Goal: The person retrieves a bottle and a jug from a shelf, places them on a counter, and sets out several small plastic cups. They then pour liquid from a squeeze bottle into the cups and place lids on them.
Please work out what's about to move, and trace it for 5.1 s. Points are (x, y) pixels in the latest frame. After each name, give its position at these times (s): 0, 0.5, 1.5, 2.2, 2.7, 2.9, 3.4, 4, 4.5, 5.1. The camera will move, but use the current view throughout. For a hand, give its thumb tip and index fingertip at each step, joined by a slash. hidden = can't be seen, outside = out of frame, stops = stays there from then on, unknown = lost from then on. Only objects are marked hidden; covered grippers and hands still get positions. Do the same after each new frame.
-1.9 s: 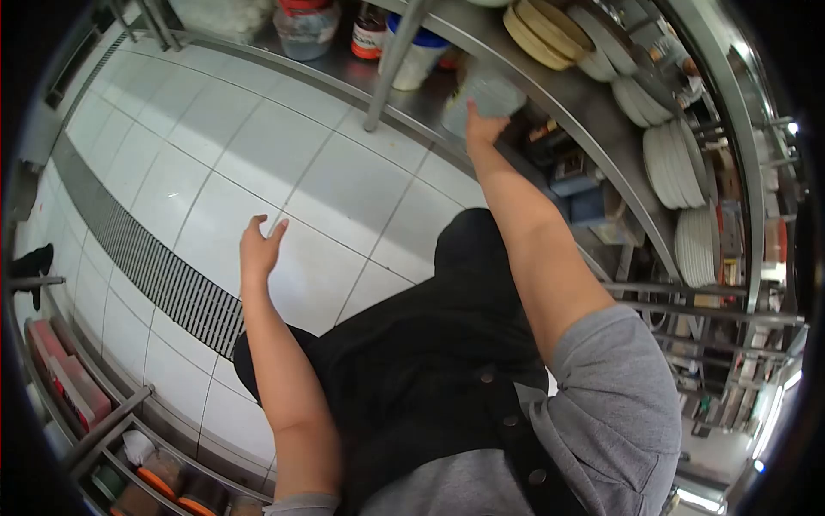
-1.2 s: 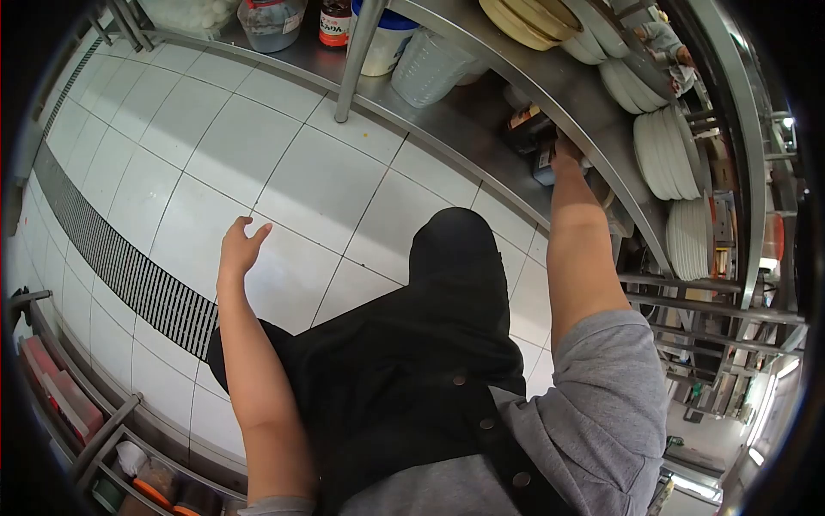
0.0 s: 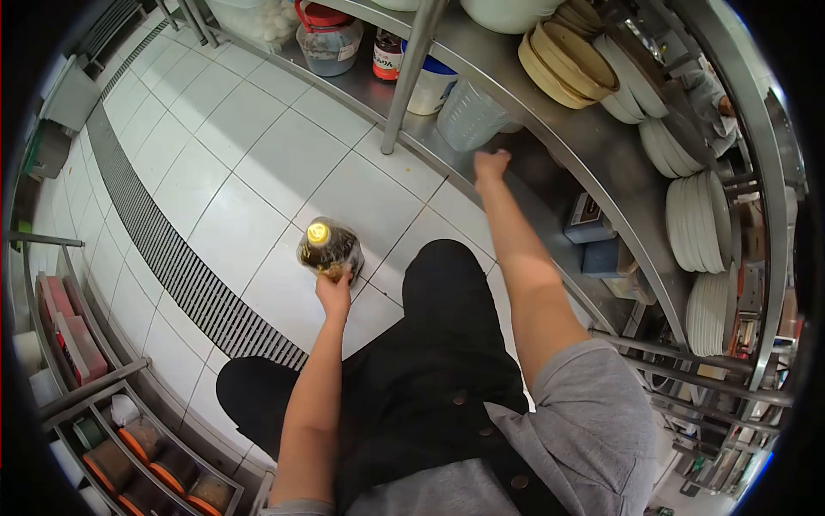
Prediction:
dark oil bottle with yellow cap: (329, 250) (328, 263) (327, 263) (328, 260) (328, 259) (325, 252) (169, 345) hidden hidden hidden
translucent jug with red cap: hidden (511, 122) (518, 131) (540, 185) (548, 186) (530, 193) (382, 277) hidden hidden hidden
left hand: (346, 268)/(340, 273) (340, 287)/(332, 284) (336, 286)/(330, 285) (336, 283)/(328, 282) (350, 278)/(339, 278) (346, 269)/(333, 274) (207, 368)/(208, 401) unknown
right hand: (473, 155)/(492, 146) (529, 132)/(525, 121) (546, 139)/(545, 130) (576, 186)/(582, 178) (600, 190)/(599, 180) (587, 212)/(581, 206) (429, 190)/(433, 224) unknown

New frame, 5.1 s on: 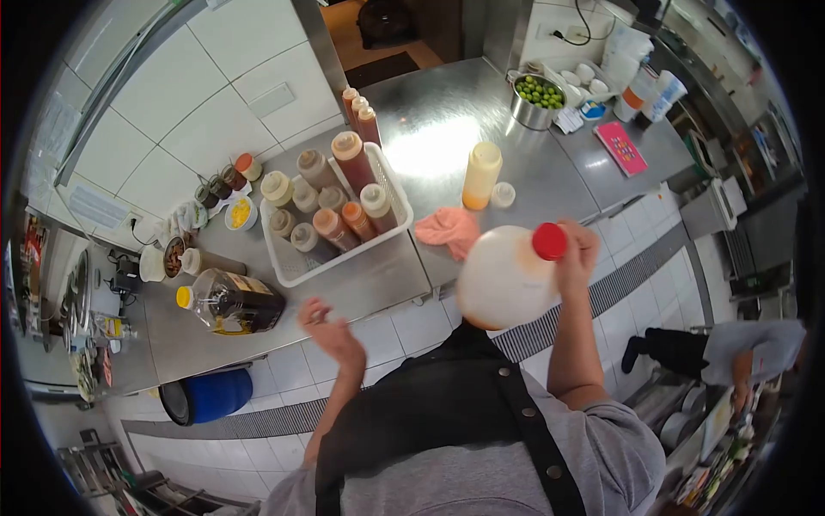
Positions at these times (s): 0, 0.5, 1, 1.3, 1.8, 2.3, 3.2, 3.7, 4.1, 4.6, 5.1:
translucent jug with red cap: (508, 275) (576, 155) (577, 146) (575, 143) (579, 138) (579, 138) (574, 90) (283, 55) (277, 139) stops
open yellowish squeeze bottle: (481, 177) (477, 169) (486, 190) (475, 174) (461, 161) stops
left hand: (338, 311)/(318, 303) (503, 175)/(468, 148) (501, 191)/(482, 165) (492, 178)/(471, 150) (477, 181)/(438, 142) (478, 242)/(460, 205) (436, 284)/(428, 263) (348, 288)/(341, 280) (311, 336)/(303, 330) (344, 307)/(338, 296) (452, 266)/(448, 257)
right hand: (556, 227)/(550, 247) (613, 127)/(603, 135) (618, 119)/(606, 128) (611, 131)/(615, 130) (610, 153)/(620, 144) (498, 194)/(509, 167) (601, 55)/(604, 48) (273, 4)/(288, 5) (250, 106)/(265, 108) (299, 91)/(304, 87) (596, 71)/(602, 69)

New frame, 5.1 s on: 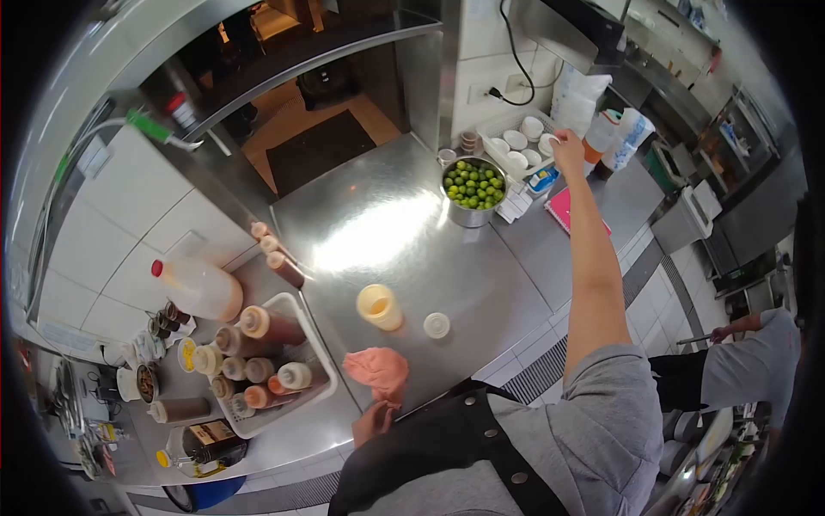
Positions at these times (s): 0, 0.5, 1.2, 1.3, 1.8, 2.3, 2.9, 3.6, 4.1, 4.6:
open yellowish squeeze bottle: (379, 307) (379, 307) (380, 297) (382, 281) (397, 236) (397, 236) (364, 246) (472, 225) (508, 253) (512, 252)
small white cup: hidden hidden (540, 145) (523, 185) (457, 279) (459, 278) (459, 278) (459, 278) (459, 280) (470, 270)
small white cup: hidden hidden (538, 146) (519, 187) (455, 278) (477, 248) stops
left hand: (389, 410)/(384, 402) (392, 364)/(380, 356) (399, 307)/(387, 304) (399, 294)/(382, 287) (415, 280)/(382, 270) (422, 250)/(373, 234) (384, 237)/(351, 235) (489, 250)/(446, 216) (466, 298)/(454, 261) (479, 288)/(465, 250)
right hand: (543, 140)/(551, 133) (524, 146)/(525, 142) (548, 162)/(547, 154) (532, 199)/(528, 189) (466, 293)/(465, 288) (483, 266)/(480, 258) (474, 247)/(469, 237) (467, 253)/(472, 204) (518, 262)/(502, 231) (520, 264)/(496, 235)

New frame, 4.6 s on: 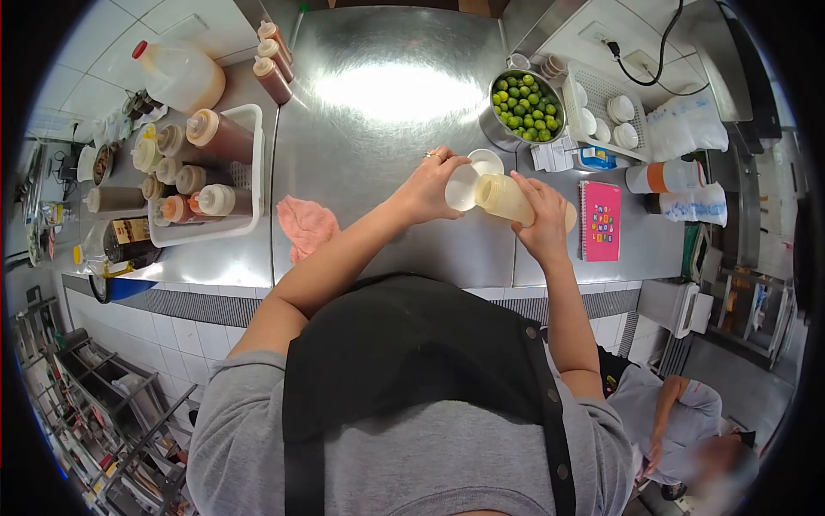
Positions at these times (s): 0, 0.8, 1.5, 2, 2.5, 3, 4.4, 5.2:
open yellowish squeeze bottle: (518, 201) (519, 197) (527, 201) (531, 200) (530, 194) (533, 191) (529, 189) (542, 182)
small white cup: (462, 187) (463, 184) (444, 188) stops
small white cup: (486, 163) (486, 163) (486, 163) (492, 169) (490, 168) (488, 167) (485, 170) (364, 128)
left hand: (458, 212)/(471, 163) (461, 210)/(470, 160) (441, 214)/(451, 164) (475, 192)/(499, 151) (476, 187)/(497, 152) (477, 187)/(495, 150) (476, 190)/(495, 152) (369, 151)/(359, 108)
right hand: (518, 220)/(515, 174) (520, 215)/(517, 168) (524, 222)/(538, 177) (530, 215)/(541, 178) (529, 215)/(535, 170) (532, 211)/(534, 165) (530, 210)/(535, 165) (522, 189)/(552, 169)

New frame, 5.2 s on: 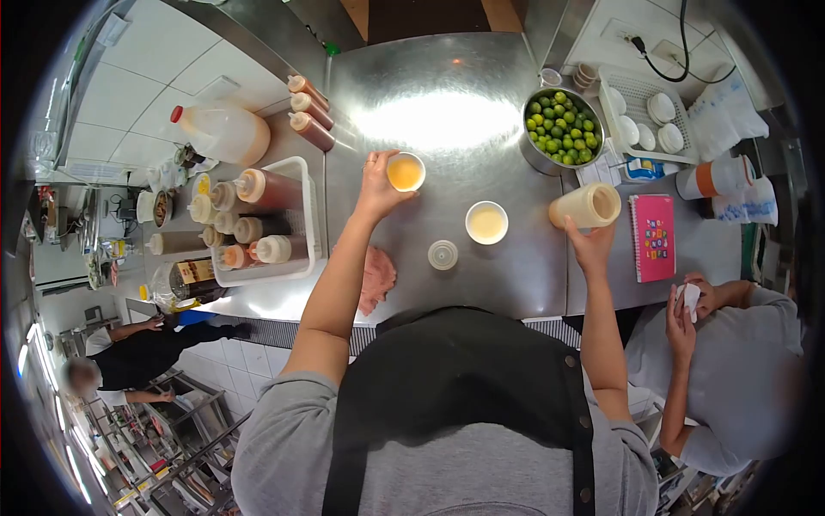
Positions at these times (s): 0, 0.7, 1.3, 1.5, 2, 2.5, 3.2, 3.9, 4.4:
small white cup: (486, 222) (486, 222) (478, 213) (442, 200) (354, 195) (350, 187) (346, 191) (346, 191) hidden
small white cup: (405, 172) (362, 156) stops
left hand: (413, 192)/(398, 152) (416, 176)/(383, 135) (475, 231)/(481, 192) (446, 218)/(438, 177) (368, 208)/(345, 177) (373, 202)/(342, 170) (422, 218)/(415, 188) (273, 270)/(247, 261) (268, 353)/(266, 349)
right hand: (566, 218)/(595, 192) (561, 219)/(590, 195) (559, 217)/(587, 192) (559, 217)/(588, 192) (576, 235)/(594, 201) (671, 134)/(674, 128) (641, 135)/(648, 132) (565, 280)/(564, 279) (247, 339)/(242, 339)

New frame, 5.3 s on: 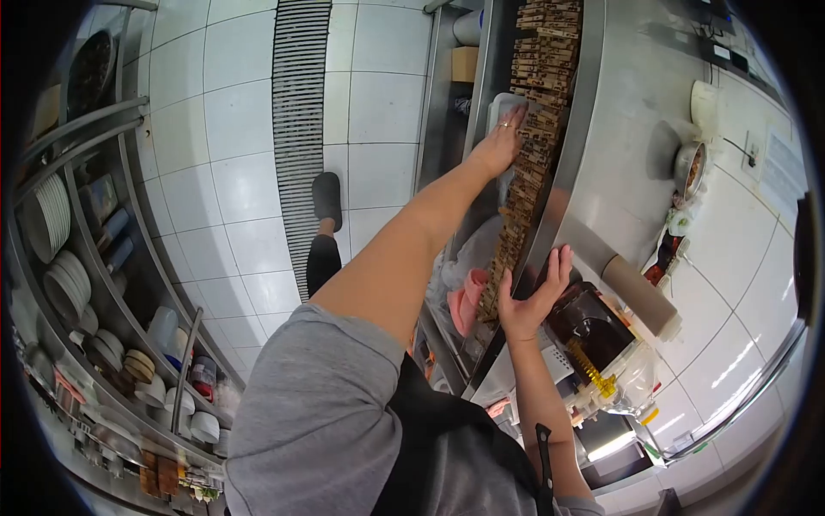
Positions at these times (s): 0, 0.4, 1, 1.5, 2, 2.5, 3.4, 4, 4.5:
small clear plastic cup stack: hidden hidden hidden hidden hidden hidden (469, 65) (399, 293) (470, 444)
left hand: (519, 146)/(518, 134) (503, 131)/(508, 126) (524, 138)/(540, 130) (544, 143)/(554, 135) (520, 135)/(534, 130) (530, 145)/(543, 136) (488, 70)/(461, 71) (407, 306)/(403, 282) (460, 445)/(471, 435)

